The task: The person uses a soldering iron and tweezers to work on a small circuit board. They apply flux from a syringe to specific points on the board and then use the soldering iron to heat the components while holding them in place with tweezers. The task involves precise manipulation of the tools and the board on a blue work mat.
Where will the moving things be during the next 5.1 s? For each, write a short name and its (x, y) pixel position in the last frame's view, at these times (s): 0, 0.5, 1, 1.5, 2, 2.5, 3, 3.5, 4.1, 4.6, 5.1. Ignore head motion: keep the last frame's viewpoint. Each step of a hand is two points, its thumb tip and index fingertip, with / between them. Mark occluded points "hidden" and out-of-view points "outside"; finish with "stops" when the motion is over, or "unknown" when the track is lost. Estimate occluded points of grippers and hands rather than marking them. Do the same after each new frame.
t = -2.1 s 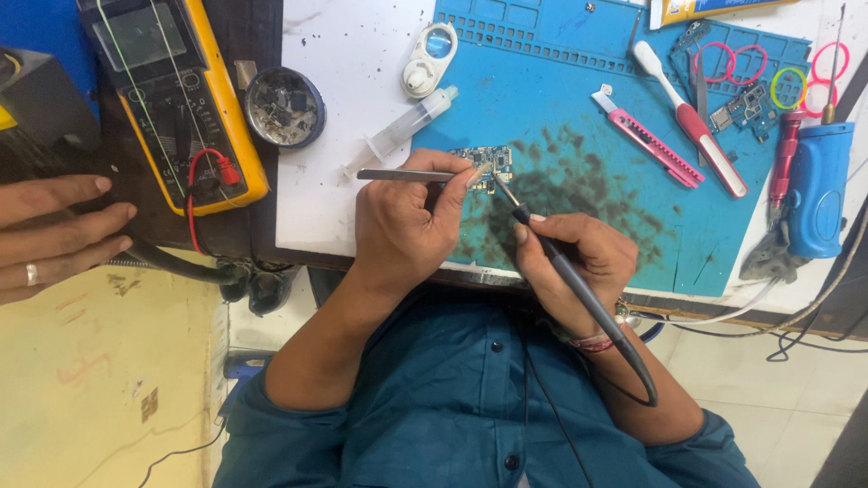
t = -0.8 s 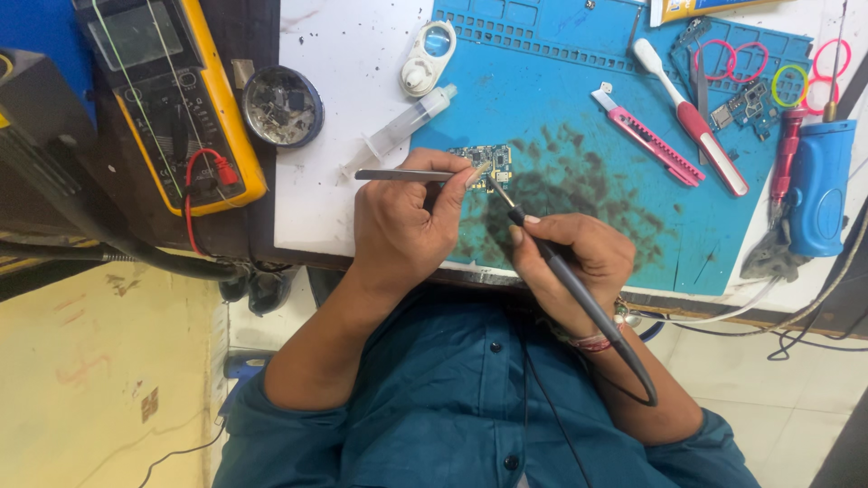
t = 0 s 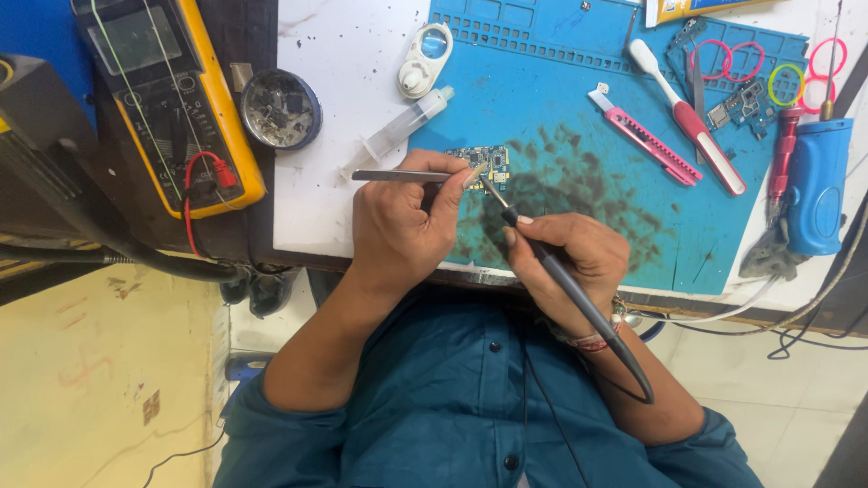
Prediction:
soldering iron with dark handle: (551, 264) (551, 264) (556, 264) (557, 264) (559, 263) (560, 261) (560, 261) (558, 260) (560, 260) (589, 245) (528, 210)
metal tweezers: (414, 176) (414, 175) (414, 176) (413, 176) (413, 176) (414, 174) (414, 175) (413, 175) (414, 175) (413, 174) (390, 176)
right hand: (512, 233)/(524, 224) (512, 231)/(524, 223) (517, 229)/(529, 222) (519, 227)/(532, 220) (520, 225)/(535, 221) (521, 224)/(535, 219) (520, 224)/(535, 218) (520, 222)/(534, 215) (521, 223)/(536, 216) (551, 209)/(555, 187) (494, 191)/(509, 148)

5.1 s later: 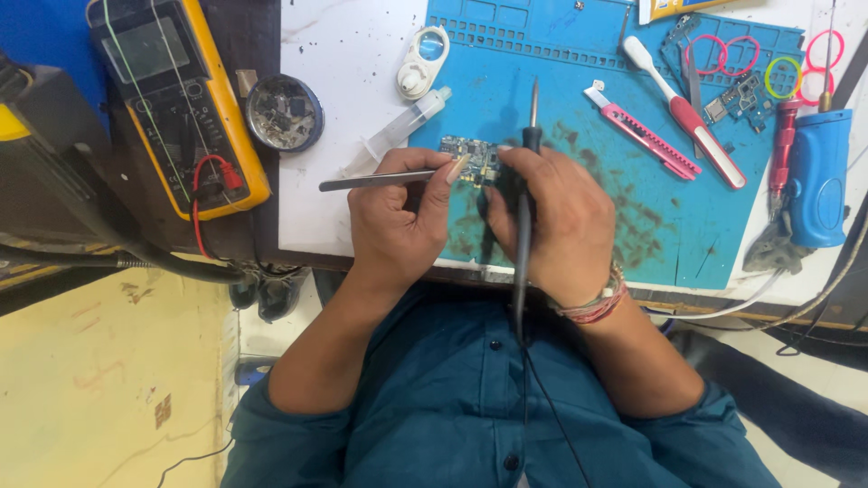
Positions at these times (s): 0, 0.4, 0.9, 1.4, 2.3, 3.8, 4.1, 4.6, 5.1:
soldering iron with dark handle: (525, 210) (591, 239) (578, 239) stops
metal tweezers: (389, 179) (407, 183) stops
right hand: (491, 192)/(504, 150) (549, 199)/(556, 184) (529, 210)/(539, 203) stops

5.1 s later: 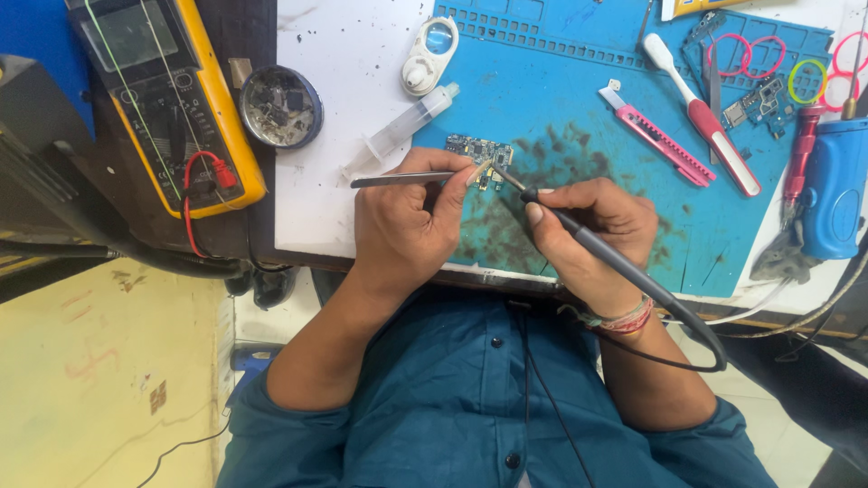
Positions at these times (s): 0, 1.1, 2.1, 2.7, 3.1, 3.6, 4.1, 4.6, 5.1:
right hand: (537, 208)/(545, 200) (538, 201)/(547, 192) (535, 199)/(548, 182) stops

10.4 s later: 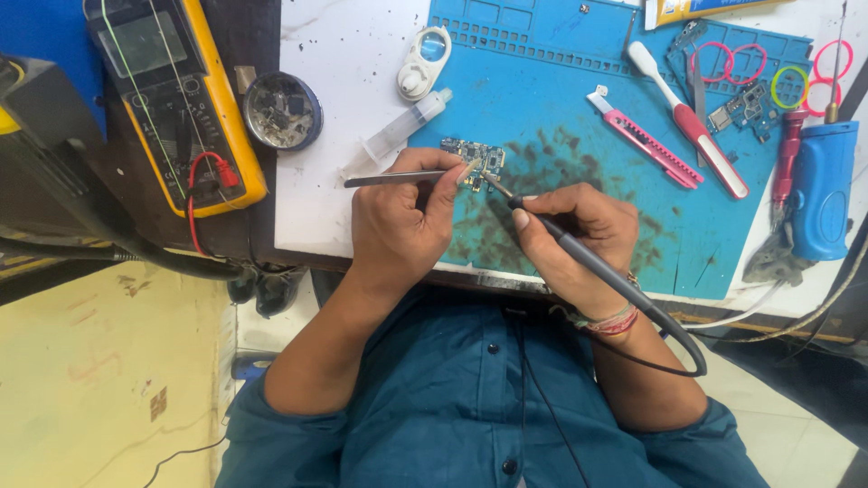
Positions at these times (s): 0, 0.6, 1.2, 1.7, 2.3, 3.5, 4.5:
soldering iron with dark handle: (572, 245) (570, 245) (569, 245) (567, 245) (580, 250) (518, 227) (559, 228)
metal tweezers: (407, 178) (407, 178) (407, 178) (408, 178) (409, 181) (362, 185) (390, 186)
small circuit board: (475, 160) (475, 160) (475, 160) (475, 160) (475, 160) (471, 163) (519, 185)
left hand: (462, 169)/(452, 164) (460, 169)/(452, 166) (459, 167)/(451, 165) (460, 167)/(450, 165) (463, 171)/(453, 165) (435, 169)/(424, 158) (457, 176)/(446, 168)
right hand: (523, 211)/(531, 203) (523, 211)/(531, 203) (521, 211)/(529, 204) (518, 213)/(526, 203) (533, 209)/(544, 199) (491, 209)/(498, 167) (509, 212)/(548, 151)

